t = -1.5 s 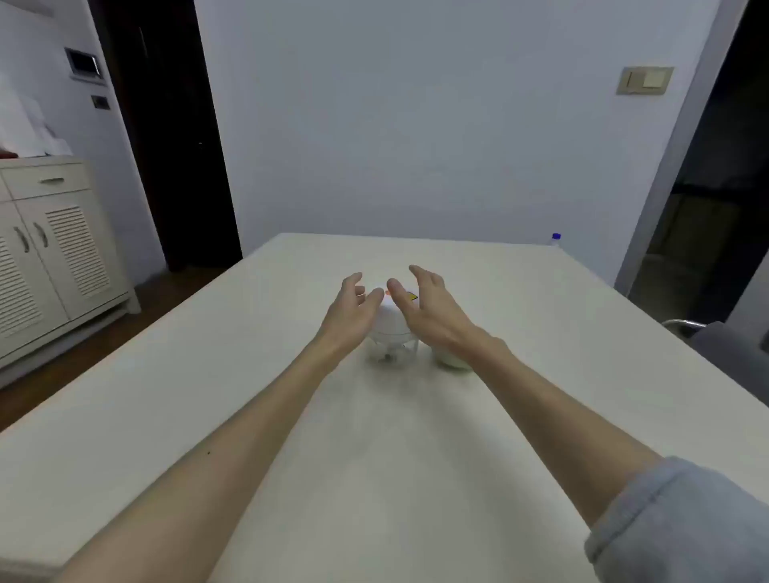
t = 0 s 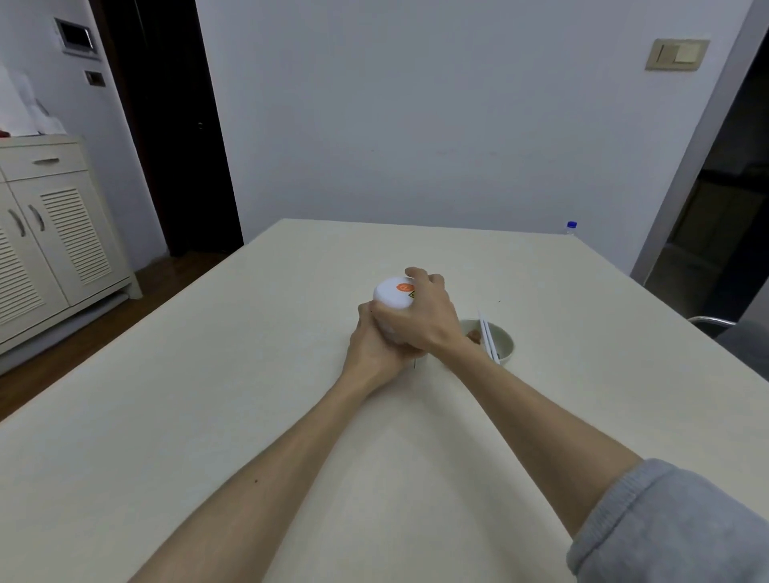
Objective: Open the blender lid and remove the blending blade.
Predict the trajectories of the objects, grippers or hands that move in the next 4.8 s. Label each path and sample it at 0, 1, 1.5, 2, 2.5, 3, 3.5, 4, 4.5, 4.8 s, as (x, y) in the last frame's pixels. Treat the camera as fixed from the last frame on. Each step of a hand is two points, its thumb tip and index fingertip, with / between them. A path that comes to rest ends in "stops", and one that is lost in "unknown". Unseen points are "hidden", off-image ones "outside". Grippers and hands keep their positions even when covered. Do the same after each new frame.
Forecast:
white blender motor lid: (398, 303) (360, 276) (318, 327) (309, 361) stops
white inner cover disc: hidden (398, 329) (398, 329) (398, 329) (398, 327) (397, 325) (400, 325) (386, 309) (349, 393) (352, 415)
left hand: (431, 345)/(390, 307) (388, 286)/(351, 220) (338, 325)/(292, 280) (327, 350)/(308, 334) (370, 349)/(331, 286) (417, 342)/(378, 290) (418, 345)/(391, 314) (356, 264)/(368, 272) (357, 288)/(362, 287) (365, 302)/(366, 295)
right hand: (371, 302)/(405, 270) (389, 246)/(372, 274) (324, 308)/(325, 315) (323, 333)/(328, 348) (366, 297)/(356, 299) (402, 325)/(408, 316) (407, 319)/(408, 319) (385, 305)/(386, 314) (357, 389)/(352, 394) (359, 414)/(344, 411)

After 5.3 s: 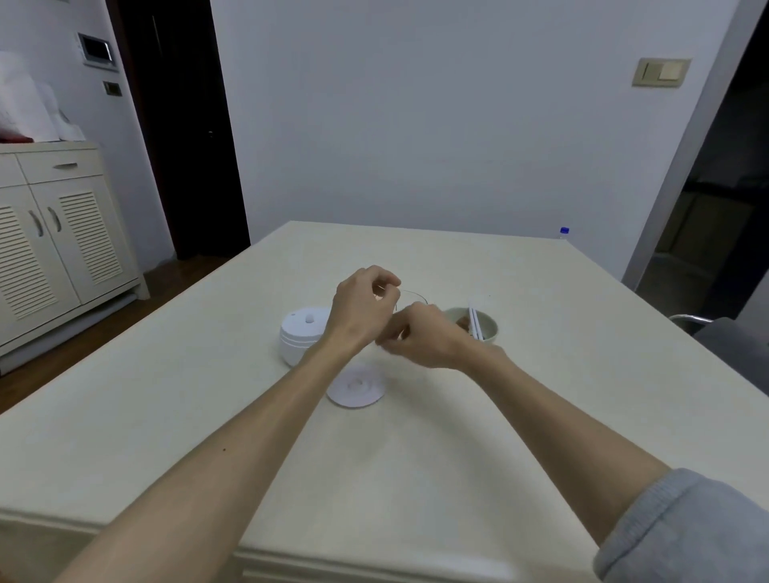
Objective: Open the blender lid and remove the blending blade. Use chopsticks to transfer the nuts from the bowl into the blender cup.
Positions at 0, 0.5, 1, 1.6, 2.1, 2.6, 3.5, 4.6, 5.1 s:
pair of white chopsticks: (476, 328) (476, 328) (478, 332) (507, 287) (501, 287) (497, 299) (486, 292) (502, 307) (472, 278)
brown nut: hidden hidden hidden (461, 332) (461, 332) (461, 332) (461, 332) (463, 327) (421, 289)
left hand: (387, 286)/(399, 284) (454, 300)/(462, 279) (459, 337)/(461, 315) (464, 339)/(448, 314) (485, 336)/(448, 321) (484, 335)/(447, 322) (432, 292)/(396, 266) (429, 327)/(383, 293) (426, 336)/(386, 295)
right hand: (391, 338)/(382, 343) (498, 324)/(465, 315) (485, 340)/(460, 329) (512, 258)/(509, 276) (502, 252)/(510, 272) (488, 285)/(496, 310) (466, 278)/(467, 282) (498, 293)/(499, 297) (470, 266)/(470, 271)

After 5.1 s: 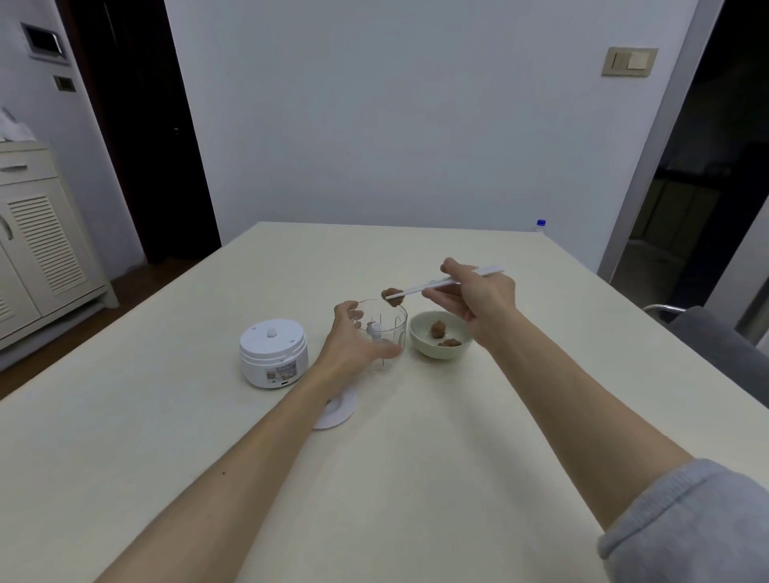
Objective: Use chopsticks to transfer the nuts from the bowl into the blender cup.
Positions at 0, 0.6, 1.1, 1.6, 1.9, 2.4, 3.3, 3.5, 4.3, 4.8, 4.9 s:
pair of white chopsticks: (443, 282) (412, 297) (473, 298) (463, 316) (471, 312) (433, 279) (472, 275) (470, 287) (473, 300) (468, 306) (470, 307)
brown nut: (392, 296) (394, 339) stops
brown nut: (437, 328) (437, 328) (437, 328) (435, 331) (434, 323) (385, 303) hidden hidden hidden hidden hidden
right hand: (442, 270)/(442, 275) (401, 275)/(400, 284) (471, 275)/(464, 282) (453, 293)/(450, 302) (470, 289)/(467, 302) (427, 257)/(427, 270) (469, 259)/(466, 269) (461, 265)/(463, 278) (455, 283)/(463, 292) (443, 297)/(451, 304) (448, 294)/(456, 305)

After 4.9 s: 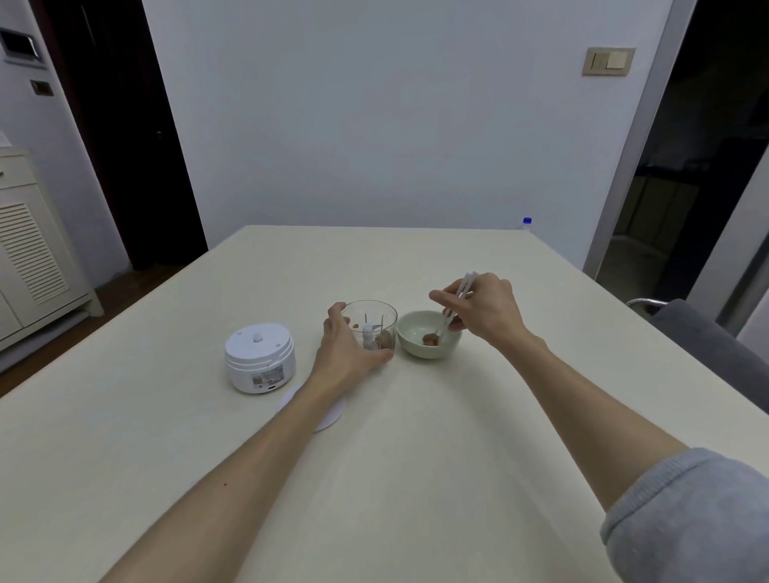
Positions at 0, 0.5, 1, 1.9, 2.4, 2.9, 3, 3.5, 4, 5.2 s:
pair of white chopsticks: (455, 305) (463, 313) (461, 310) (382, 292) (422, 270) (453, 302) (452, 303) (463, 308) (472, 299) (424, 269)
brown nut: (430, 339) (426, 336) (420, 330) (354, 326) (358, 343) hidden hidden hidden hidden hidden
small brown nut piece: hidden hidden hidden hidden (430, 344) (430, 344) (430, 344) (433, 342) (428, 318) hidden
right hand: (433, 293)/(442, 304) (448, 292)/(452, 298) (455, 286)/(456, 301) (367, 268)/(376, 284) (417, 250)/(415, 265) (433, 285)/(444, 294) (430, 289)/(441, 299) (443, 291)/(451, 308) (468, 279)/(466, 290) (418, 247)/(419, 260)

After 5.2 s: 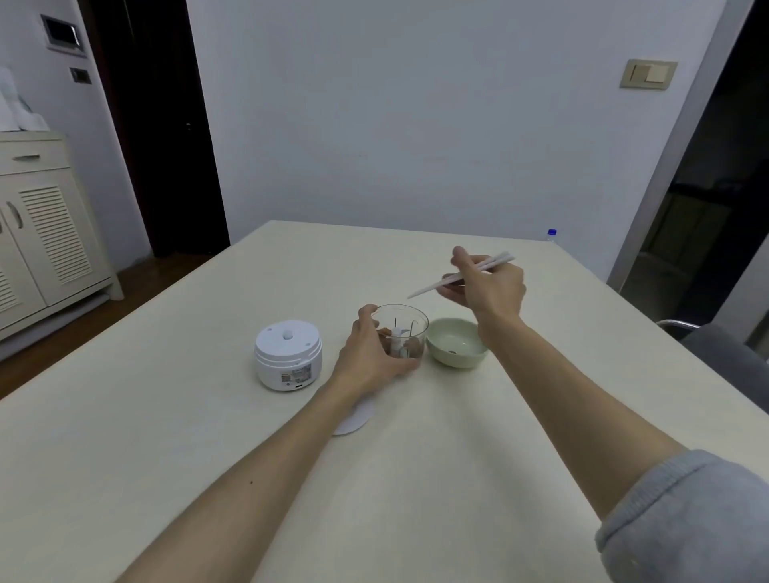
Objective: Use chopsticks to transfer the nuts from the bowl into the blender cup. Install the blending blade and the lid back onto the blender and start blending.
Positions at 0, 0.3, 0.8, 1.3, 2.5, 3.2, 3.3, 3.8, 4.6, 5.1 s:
pair of white chopsticks: (460, 276) (496, 308) (494, 323) (509, 315) (482, 313) (467, 356) (460, 349) stops
tiny brown nut crumb: (452, 352) (452, 352) (451, 351) (453, 332) hidden hidden hidden hidden hidden hidden
left hand: (419, 360)/(377, 306) (420, 358)/(376, 306) (420, 358)/(376, 307) (419, 358)/(377, 306) (421, 357)/(376, 305) (421, 355)/(372, 301) (422, 356)/(372, 299) (395, 299)/(387, 280) (328, 335)/(283, 309) (326, 340)/(295, 308)
right hand: (454, 254)/(454, 267) (478, 286)/(482, 297) (471, 302)/(477, 313) (498, 290)/(497, 304) (463, 298)/(461, 310) (436, 365)/(449, 321) (440, 380)/(454, 308) (445, 312)/(426, 273) (317, 369)/(323, 337) (329, 415)/(337, 398)

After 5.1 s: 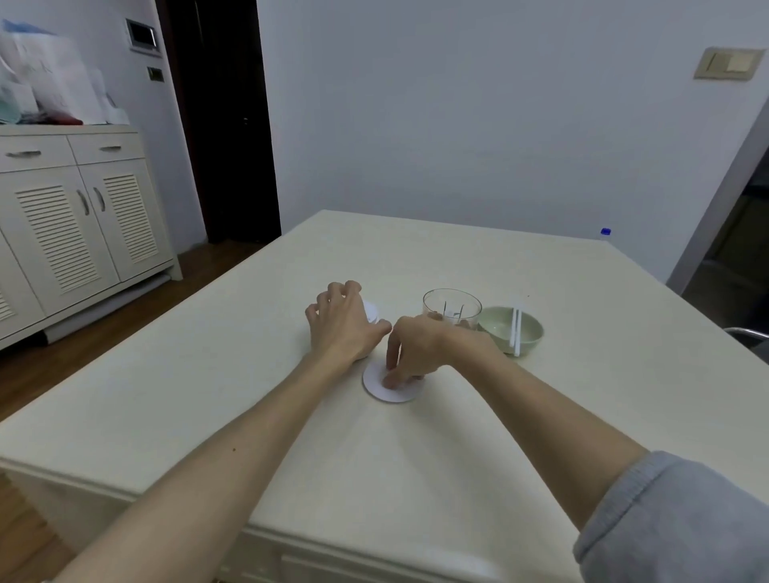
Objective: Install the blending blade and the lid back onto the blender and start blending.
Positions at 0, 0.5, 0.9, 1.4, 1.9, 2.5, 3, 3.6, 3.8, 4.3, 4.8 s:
white blender motor lid: (358, 327) (358, 327) (358, 327) (358, 327) (358, 327) (358, 327) (358, 327) (366, 314) (373, 293) (406, 260) (451, 262)
white inner cover disc: (393, 380) (411, 345) (447, 290) (449, 297) (452, 310) stops
left hand: (383, 317)/(355, 286) (382, 267)/(382, 261) (427, 305)/(411, 273) (466, 337)/(419, 276) (464, 338)/(429, 284) (459, 317)/(429, 269) (386, 292)/(365, 274) (385, 293)/(348, 273) (389, 268)/(352, 252) (411, 236)/(386, 227) (455, 292)/(418, 261)
right hand: (385, 385)/(392, 371) (406, 338)/(413, 347) (448, 287)/(450, 293) (459, 296)/(472, 296) (451, 311)/(451, 310) (464, 284)/(459, 295) (406, 267)/(400, 282) (390, 284)/(367, 314) (393, 276)/(368, 300) (413, 236)/(394, 255) (443, 239)/(460, 231)

